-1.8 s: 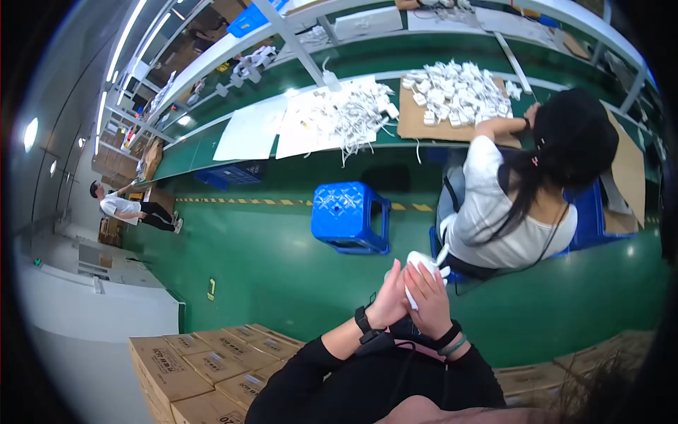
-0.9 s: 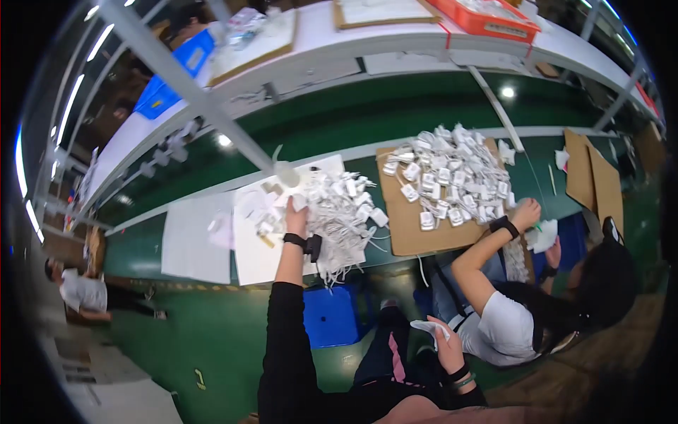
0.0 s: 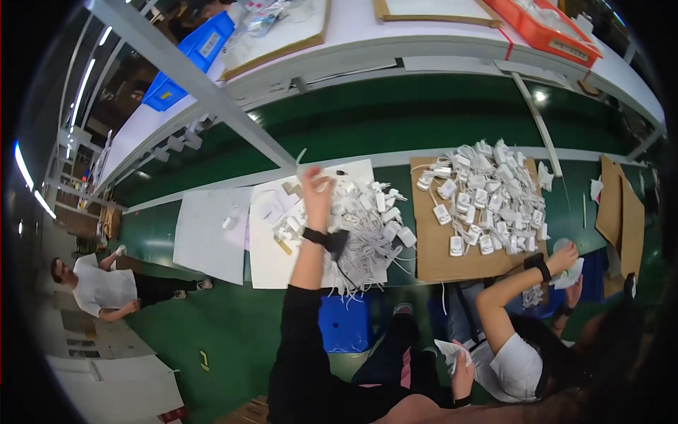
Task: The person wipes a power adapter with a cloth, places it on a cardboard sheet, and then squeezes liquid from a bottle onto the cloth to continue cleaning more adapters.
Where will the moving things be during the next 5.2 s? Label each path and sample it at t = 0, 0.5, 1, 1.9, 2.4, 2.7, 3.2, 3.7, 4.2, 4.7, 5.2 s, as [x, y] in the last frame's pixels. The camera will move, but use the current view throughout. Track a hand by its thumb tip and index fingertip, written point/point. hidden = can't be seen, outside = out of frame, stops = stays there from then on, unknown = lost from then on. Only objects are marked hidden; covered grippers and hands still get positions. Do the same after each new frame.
white cloth glove: [452, 354] [444, 338] [473, 311] [476, 375] [481, 377] [483, 374] [483, 381] [483, 369] [480, 373] [480, 380] [483, 380]
translucent squeeze bottle: [307, 175] [308, 172] [367, 292] [402, 395] [413, 398] [420, 387] [419, 259] [433, 240] stops
white power adapter: [457, 246] [457, 246] [457, 246] [457, 246] [457, 246] [457, 246] [457, 246] [457, 246] [457, 246] [465, 257] [475, 233]
left hand: [334, 182]/[317, 167] [321, 181]/[302, 164] [373, 312]/[360, 274] [396, 395]/[401, 384] [411, 400]/[411, 387] [422, 391]/[414, 373] [430, 265]/[406, 246] [434, 249]/[416, 231] [446, 248]/[454, 239] [452, 253]/[462, 245] [473, 234]/[467, 216]
right hand: [462, 352]/[453, 345] [455, 333]/[444, 328] [498, 315]/[486, 294] [499, 377]/[488, 356] [505, 377]/[493, 359] [509, 374]/[496, 359] [508, 378]/[494, 367] [508, 367]/[493, 357] [505, 372]/[491, 360] [504, 380]/[493, 368] [504, 382]/[496, 368]

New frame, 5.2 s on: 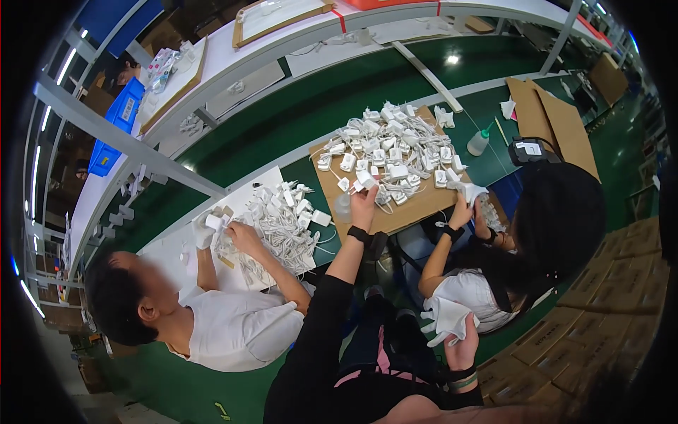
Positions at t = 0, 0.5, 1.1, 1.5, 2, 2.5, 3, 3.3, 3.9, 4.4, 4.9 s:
white cloth glove: [448, 318] [427, 281] [407, 305] [403, 320] [401, 305] [404, 310] [401, 328] [403, 333] [406, 341] [432, 340] [412, 339]
white power adapter: [366, 180] [400, 281] [389, 333] [383, 346] [395, 355] [397, 341] [393, 356] stops
left hand: [377, 187]/[367, 174] [389, 269]/[403, 257] [390, 315]/[394, 294] [380, 324]/[394, 302] [373, 325]/[395, 305] [367, 319]/[387, 301] [409, 332]/[402, 313] [407, 331]/[398, 314] [416, 336]/[410, 322] [407, 335]/[391, 311] [404, 337]/[389, 309]
right hand: [473, 312]/[458, 302] [419, 314]/[424, 282] [391, 345]/[385, 321] [396, 346]/[394, 320] [401, 318]/[390, 292] [410, 314]/[393, 297] [400, 362]/[392, 343] [401, 359]/[394, 341] [409, 363]/[398, 343] [432, 361]/[423, 337] [410, 357]/[400, 334]

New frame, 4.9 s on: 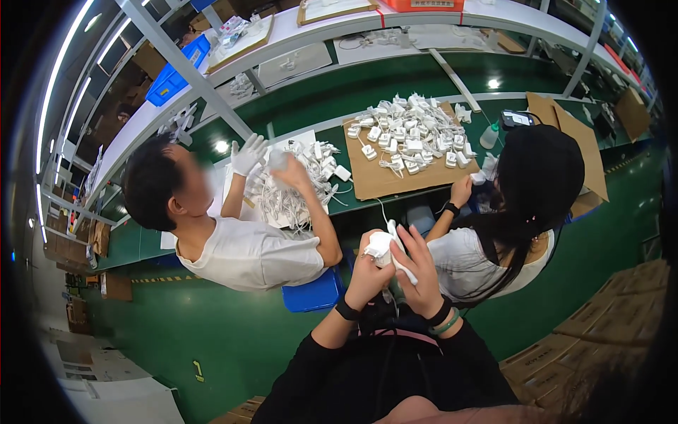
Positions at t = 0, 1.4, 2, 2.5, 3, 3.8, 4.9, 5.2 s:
white cloth glove: [399, 250] [399, 244] [402, 248] [423, 270] [393, 252] [424, 265] [383, 289] [414, 268]
left hand: [394, 264]/[385, 238] [379, 244]/[382, 232] [382, 248]/[386, 234] [350, 234]/[365, 216] [377, 250]/[379, 229] [364, 241]/[375, 230] [361, 241]/[376, 237] [356, 245]/[372, 238]
right hand: [395, 270]/[390, 243] [380, 278]/[390, 241] [391, 265]/[399, 232] [446, 269]/[425, 256] [385, 275]/[394, 238] [434, 268]/[421, 243] [389, 310]/[373, 289] [417, 280]/[404, 251]

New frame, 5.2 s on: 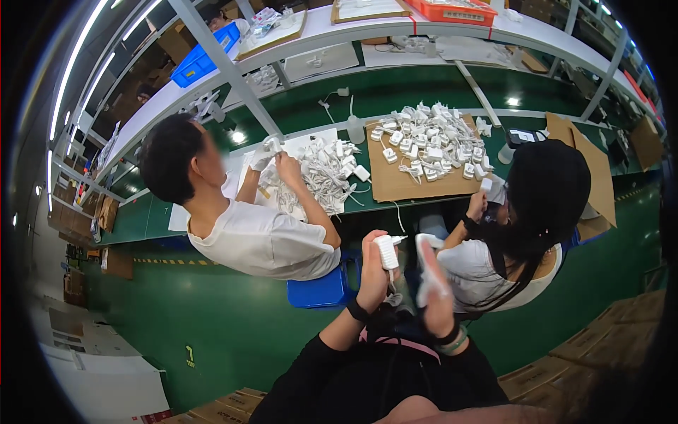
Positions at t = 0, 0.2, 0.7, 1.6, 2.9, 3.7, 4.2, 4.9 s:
white cloth glove: [429, 269] [402, 241] [407, 250] [407, 255] [428, 255] [396, 251] [403, 257] [403, 260]
left hand: [373, 242]/[389, 237] [385, 252]/[393, 241] [378, 250]/[389, 241] [361, 241]/[374, 234] [409, 263]/[390, 229] [381, 254]/[385, 247] [402, 261]/[395, 246] [410, 267]/[402, 246]
right hand: [432, 281]/[421, 252] [393, 267]/[398, 234] [395, 257]/[395, 230] [425, 245]/[410, 227] [430, 259]/[422, 236] [382, 289]/[384, 257] [391, 285]/[391, 258] [396, 290]/[391, 264]

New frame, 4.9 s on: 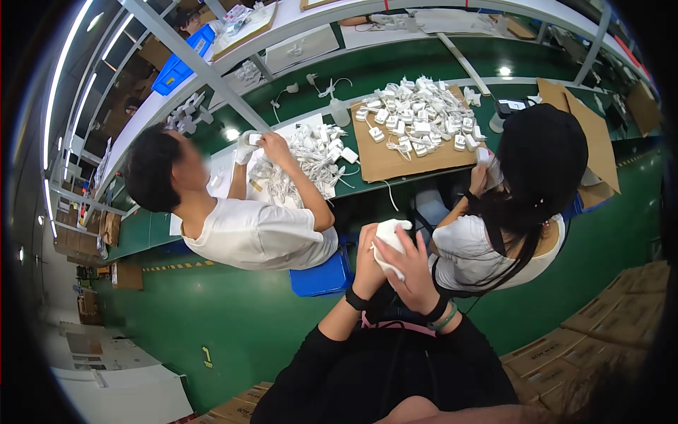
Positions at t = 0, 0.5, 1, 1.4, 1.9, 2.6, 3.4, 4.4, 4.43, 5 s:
white cloth glove: [390, 242] [387, 247] [406, 279] [435, 273] [399, 273] [399, 254] [425, 267] [389, 253] [391, 249] [429, 246]
white power adapter: hidden [371, 247] [379, 249] [376, 259] [377, 262] [376, 260] [374, 258] hidden hidden [398, 260]
left hand: [400, 248]/[390, 227] [394, 250]/[383, 230] [394, 254]/[384, 234] [397, 263]/[383, 242] [406, 267]/[386, 243] [409, 265]/[392, 241] [399, 264]/[382, 241] [399, 272]/[385, 239] [399, 272]/[385, 239] [403, 285]/[403, 241]
right hand: [385, 273]/[377, 247] [382, 275]/[376, 249] [404, 284]/[396, 256] [464, 284]/[442, 245] [395, 313]/[391, 278] [388, 292]/[386, 264] [460, 259]/[426, 235] [373, 303]/[369, 269] [374, 300]/[370, 267] [455, 235]/[427, 213]

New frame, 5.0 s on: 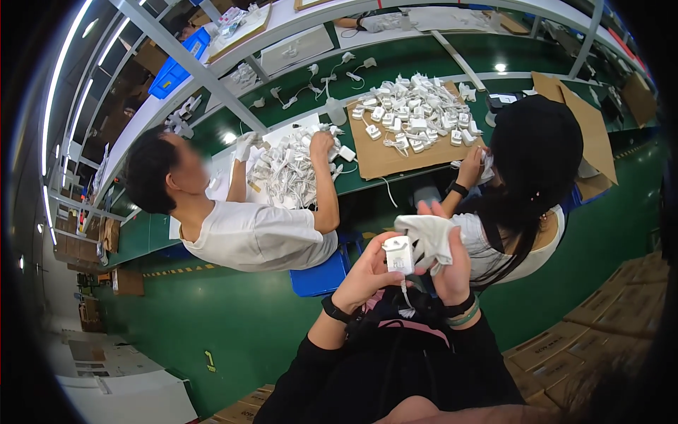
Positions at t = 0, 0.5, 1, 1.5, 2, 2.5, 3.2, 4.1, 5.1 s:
white cloth glove: [429, 238] [437, 248] [450, 255] [405, 240] [406, 235] [436, 247] [417, 235] [408, 234] [427, 266]
white power adapter: [398, 254] [400, 252] [399, 259] [392, 251] [390, 245] [388, 241] hidden hidden [343, 168]
left hand: [404, 279]/[402, 236] [402, 277]/[402, 232] [407, 285]/[401, 235] [408, 272]/[391, 228] [407, 263]/[390, 223] [404, 262]/[385, 218] [411, 242]/[404, 223] [424, 252]/[402, 210] [353, 175]/[335, 160]
right hand: [454, 226]/[425, 206] [469, 233]/[438, 212] [486, 258]/[456, 219] [401, 274]/[400, 238] [399, 271]/[399, 236] [478, 239]/[446, 222] [417, 247]/[404, 241] [410, 266]/[402, 245] [449, 250]/[428, 247]

